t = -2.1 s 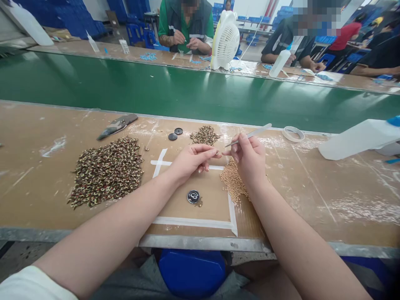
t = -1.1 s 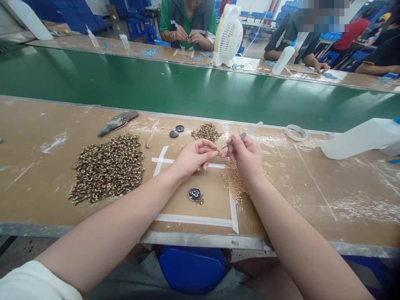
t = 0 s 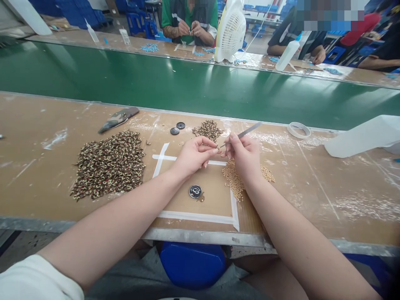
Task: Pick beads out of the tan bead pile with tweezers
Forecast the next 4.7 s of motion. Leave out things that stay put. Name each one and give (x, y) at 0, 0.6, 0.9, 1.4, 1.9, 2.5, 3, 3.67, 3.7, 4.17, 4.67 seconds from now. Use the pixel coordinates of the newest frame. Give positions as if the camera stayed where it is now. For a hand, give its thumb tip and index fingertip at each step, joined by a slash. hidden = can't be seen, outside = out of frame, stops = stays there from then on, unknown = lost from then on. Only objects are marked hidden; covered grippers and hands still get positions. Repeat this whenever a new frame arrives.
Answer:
metal tweezers: (241, 135) (247, 131) (247, 130) (228, 143) (227, 146) (235, 138) (240, 137) (238, 146) (239, 146) (239, 142) (206, 175)
left hand: (220, 151)/(213, 148) (208, 148)/(205, 146) (198, 144)/(197, 143) (200, 137)/(198, 137) (206, 139)/(204, 141) (220, 145)/(218, 156) (217, 142)/(215, 155) (218, 142)/(218, 152) (218, 142)/(218, 152) (210, 140)/(207, 151) (150, 146)/(152, 145)
right hand: (231, 132)/(226, 143) (238, 129)/(231, 137) (234, 130)/(232, 137) (221, 148)/(231, 159) (220, 150)/(230, 160) (228, 138)/(223, 144) (228, 137)/(223, 143) (222, 147)/(216, 150) (222, 147)/(216, 150) (224, 144)/(221, 156) (198, 186)/(203, 194)

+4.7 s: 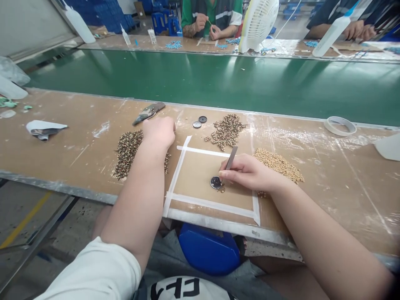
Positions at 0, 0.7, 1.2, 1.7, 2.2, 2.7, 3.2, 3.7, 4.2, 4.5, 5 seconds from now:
metal tweezers: (229, 165) (242, 149) (258, 131) (253, 131) (252, 131) (256, 130) (268, 125) (255, 134) (260, 130) (270, 130) (268, 132)
small bronze metal cap: hidden hidden (237, 145) (234, 147) (235, 148) (235, 146) hidden hidden hidden (239, 137) (238, 138)
left hand: (175, 137)/(176, 136) (233, 149)/(234, 148) (236, 151)/(237, 145) (235, 152)/(236, 146) (235, 152)/(235, 146) (235, 149)/(229, 143) (232, 144)/(235, 140) (224, 137)/(227, 134) (236, 138)/(233, 141) (241, 136)/(241, 146) (240, 136)/(238, 145)
right hand: (221, 175)/(224, 184) (232, 155)/(231, 165) (251, 126)/(247, 138) (245, 129)/(244, 140) (242, 130)/(242, 142) (245, 128)/(243, 141) (257, 122)/(251, 135) (246, 138)/(253, 150) (248, 134)/(247, 144) (253, 130)/(246, 135) (251, 132)/(243, 136)

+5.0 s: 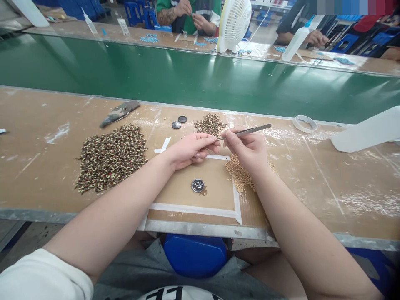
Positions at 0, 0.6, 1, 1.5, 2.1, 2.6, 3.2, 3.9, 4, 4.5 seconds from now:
metal tweezers: (244, 133) (245, 138) (244, 135) (216, 154) (209, 163) (206, 173) (221, 149) (236, 129) stops
left hand: (218, 137)/(218, 146) (218, 138)/(217, 148) (219, 139)/(219, 152) (143, 161)/(143, 158) (152, 158)/(151, 159) (223, 144)/(221, 141) (220, 152)/(222, 149) (221, 151)/(221, 144) (221, 151)/(221, 143) (220, 151)/(217, 142)
right hand: (228, 133)/(222, 138) (226, 140)/(220, 142) (228, 137)/(223, 147) (206, 161)/(207, 173) (202, 170)/(204, 180) (200, 182)/(207, 189) (211, 157)/(212, 168) (225, 130)/(225, 142) stops

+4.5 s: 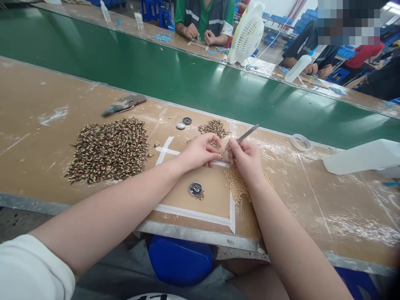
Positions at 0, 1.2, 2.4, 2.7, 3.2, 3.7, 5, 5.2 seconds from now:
metal tweezers: (241, 139) (229, 147) (231, 146) (227, 148) (245, 141) (247, 147) (258, 138) (255, 139)
small bronze metal cap: (222, 154) hidden (221, 146) (220, 145) (220, 144) (223, 145) (226, 149) (225, 152)
left hand: (222, 157)/(219, 148) (215, 142)/(212, 139) (221, 144)/(219, 149) (221, 144)/(218, 148) (222, 141)/(219, 150) (226, 143)/(224, 153) (228, 148)/(224, 157) (227, 151)/(223, 159)
right hand: (229, 138)/(227, 150) (222, 153)/(237, 163) (221, 150)/(234, 162) (218, 152)/(233, 163) (230, 142)/(228, 153) (231, 146)/(225, 148) (244, 137)/(233, 149) (242, 139)/(232, 152)

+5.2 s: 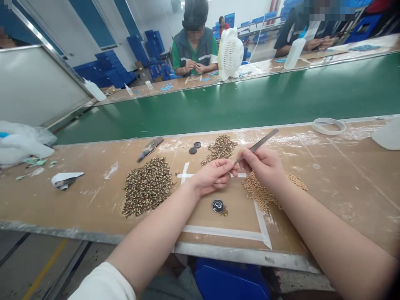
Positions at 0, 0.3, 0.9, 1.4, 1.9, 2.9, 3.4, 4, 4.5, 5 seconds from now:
metal tweezers: (256, 147) (253, 149) (220, 190) (218, 195) (260, 142) (263, 140) (259, 139) (257, 140) (257, 141) (261, 138)
left hand: (235, 163)/(235, 171) (227, 164)/(227, 172) (176, 177)/(178, 179) (230, 153)/(231, 150) (237, 153)/(236, 151) (242, 160)/(235, 155) (240, 162)/(234, 158) (240, 161)/(233, 159) (240, 161)/(228, 157) (239, 160)/(233, 152)
right hand: (242, 150)/(239, 163) (241, 153)/(239, 167) (215, 199)/(232, 207) (213, 203)/(229, 209) (250, 142)/(246, 155) (255, 138)/(252, 151) (251, 140)/(249, 154) (248, 141)/(248, 154) (247, 141)/(247, 155) (252, 137)/(249, 149)

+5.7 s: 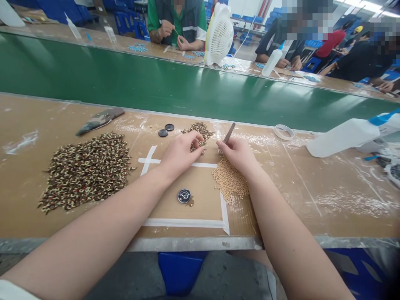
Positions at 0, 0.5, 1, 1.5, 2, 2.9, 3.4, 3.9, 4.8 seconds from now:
metal tweezers: (226, 138) (226, 138) (240, 132) (235, 139) (233, 133) (220, 141) (194, 168) (189, 183) (189, 183)
left hand: (202, 148)/(204, 143) (204, 141)/(203, 139) (209, 142)/(210, 148) (209, 138)/(210, 147) (211, 147)/(208, 158) (191, 132)/(186, 148) (131, 170)/(129, 175) (204, 143)/(204, 142) (206, 149)/(210, 146)
right hand: (218, 142)/(221, 151) (218, 141)/(220, 151) (223, 134)/(219, 142) (218, 140)/(211, 140) (228, 131)/(217, 143) (211, 144)/(208, 159) (187, 178)/(193, 188) (181, 194)/(190, 201) (181, 195)/(190, 202)

